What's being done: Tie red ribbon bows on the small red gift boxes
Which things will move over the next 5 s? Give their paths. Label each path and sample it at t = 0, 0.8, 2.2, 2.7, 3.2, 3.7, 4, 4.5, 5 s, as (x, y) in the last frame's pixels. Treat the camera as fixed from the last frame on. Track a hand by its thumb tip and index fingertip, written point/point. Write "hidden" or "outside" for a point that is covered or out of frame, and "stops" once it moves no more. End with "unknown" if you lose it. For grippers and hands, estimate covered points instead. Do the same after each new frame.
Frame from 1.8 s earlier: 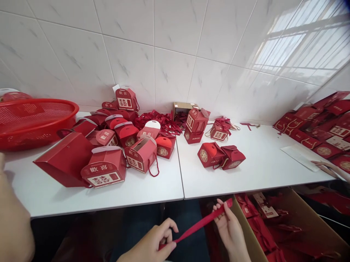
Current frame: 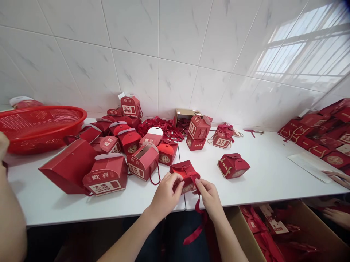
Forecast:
red gift box with gold emblem and red handle: (184, 177) (181, 190) (177, 193) (177, 198) (177, 196) (181, 195) (179, 195) (180, 193) (181, 192)
red satin ribbon: (198, 206) (200, 210) (210, 199) (174, 213) (176, 211) (169, 182) (182, 191) (179, 187) (185, 186)
left hand: (181, 182)/(183, 185) (184, 181)/(189, 180) (167, 176)/(169, 174) (165, 183)/(165, 178) (168, 176)/(169, 182) (138, 193)/(140, 195) (168, 177)/(168, 180) (167, 181)/(159, 189) (174, 178)/(168, 187)
right hand: (196, 178)/(193, 189) (193, 182)/(198, 197) (287, 213)/(271, 208) (174, 175)/(174, 182) (171, 177)/(170, 182) (204, 183)/(201, 183) (192, 188)/(195, 197) (193, 184)/(198, 192) (196, 180)/(205, 194)

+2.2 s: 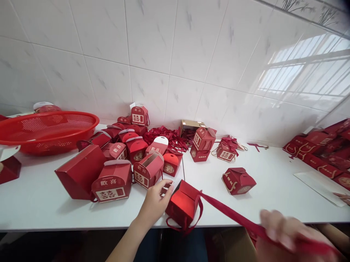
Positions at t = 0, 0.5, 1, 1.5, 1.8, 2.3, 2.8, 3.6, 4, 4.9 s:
red satin ribbon: (224, 209) (194, 225) (194, 224) (176, 192) (194, 199) (187, 197) (192, 197) (192, 197) (192, 197) (190, 194)
left hand: (174, 186)/(175, 184) (172, 193)/(171, 188) (174, 186)/(175, 192) (142, 202)/(143, 205) (174, 187)/(173, 190) (173, 191)/(165, 199) (180, 188)/(174, 198) (175, 190)/(162, 202) (163, 193)/(159, 192) (152, 183)/(151, 183)
right hand: (300, 234)/(282, 226) (181, 186)/(180, 193) (178, 188)/(176, 193) (211, 196)/(207, 196) (199, 201)/(201, 211) (199, 196)/(203, 205) (202, 193)/(212, 209) (200, 197)/(204, 203) (219, 201)/(222, 208) (221, 204)/(221, 204)

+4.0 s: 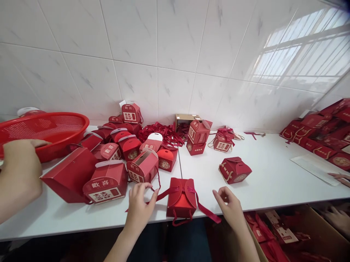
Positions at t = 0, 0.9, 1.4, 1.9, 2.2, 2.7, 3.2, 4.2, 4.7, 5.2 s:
red gift box with gold emblem and red handle: (182, 198) (182, 198) (182, 198) (182, 198) (182, 198) (182, 198) (182, 198) (180, 198) (185, 197) (183, 209)
red satin ribbon: (187, 191) (185, 189) (186, 188) (195, 165) (196, 164) (185, 173) (185, 181) (182, 190) (187, 189) (184, 195)
left hand: (157, 190)/(153, 190) (143, 182)/(144, 182) (155, 157)/(155, 153) (190, 160)/(190, 168) (194, 166)/(196, 171) (183, 161)/(182, 173) (150, 187)/(149, 175) (172, 186)/(168, 195) (168, 182)/(165, 194) (181, 191)/(183, 200)
right hand: (213, 192)/(217, 199) (216, 195)/(216, 195) (225, 166)/(222, 168) (199, 156)/(198, 158) (198, 166)/(194, 166) (201, 171)/(186, 170) (226, 183)/(222, 183) (193, 189)/(195, 181) (204, 190)/(204, 199) (189, 194)/(185, 199)

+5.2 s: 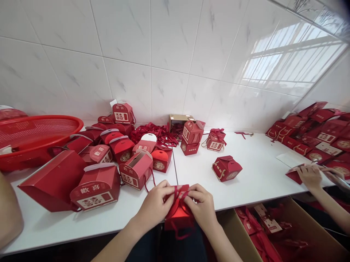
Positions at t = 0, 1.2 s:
left hand: (176, 191)/(179, 200) (167, 195)/(169, 197)
right hand: (184, 194)/(181, 199) (195, 199)/(195, 199)

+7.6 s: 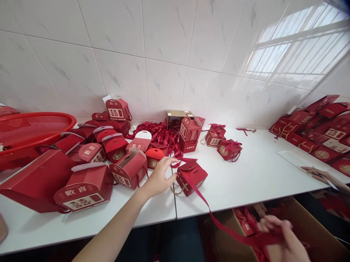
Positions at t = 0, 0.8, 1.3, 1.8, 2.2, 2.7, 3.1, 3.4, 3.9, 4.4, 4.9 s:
dark red gift box with gold handle: (191, 178) (169, 198) (170, 201) (166, 205) (167, 203) (165, 207) (165, 207) (170, 202) (170, 199) stops
red satin ribbon: (214, 218) (182, 242) (180, 240) (176, 229) (197, 209) (182, 223) (183, 226) (175, 188) (176, 193) (174, 191) (174, 187)
left hand: (176, 175)/(181, 165) (162, 199)/(169, 185) (171, 193)/(178, 190) (167, 186)/(171, 188) (158, 195)/(162, 188) (154, 194)/(156, 184) (156, 186)/(160, 187) (136, 200)/(135, 205) (164, 186)/(161, 189) (148, 188)/(146, 196) (150, 183)/(151, 182)
right hand: (269, 218)/(257, 212) (184, 192)/(185, 209) (176, 184)/(185, 205) (174, 188)/(170, 182) (248, 206)/(238, 208) (164, 183)/(167, 195) (160, 184)/(160, 196) (188, 188)/(188, 180) (186, 194)/(189, 185) (201, 190)/(205, 196) (205, 186)/(200, 187)

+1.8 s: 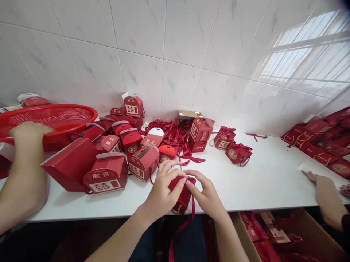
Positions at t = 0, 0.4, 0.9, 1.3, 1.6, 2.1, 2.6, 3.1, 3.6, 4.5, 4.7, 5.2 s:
red satin ribbon: (190, 217) (213, 199) (193, 214) (194, 217) (185, 183) (186, 187) (185, 185) (185, 181) (185, 182) (203, 156) (207, 156) (197, 168)
left hand: (182, 178)/(186, 180) (172, 187)/(175, 181) (168, 185)/(169, 176) (170, 177)/(173, 180) (149, 190)/(148, 194) (177, 179)/(173, 182) (162, 180)/(159, 187) (164, 174)/(164, 174) (150, 169)/(148, 168) (206, 154)/(208, 150) (209, 157)/(201, 148) (200, 161)/(200, 155)
right hand: (188, 180)/(184, 176) (264, 200)/(254, 201) (177, 176)/(179, 187) (174, 177)/(173, 187) (199, 183)/(199, 176) (196, 189)/(199, 182) (211, 187)/(214, 194) (215, 184)/(209, 185) (213, 184)/(213, 186) (210, 153)/(206, 153) (205, 159)/(203, 162) (209, 167)/(198, 162)

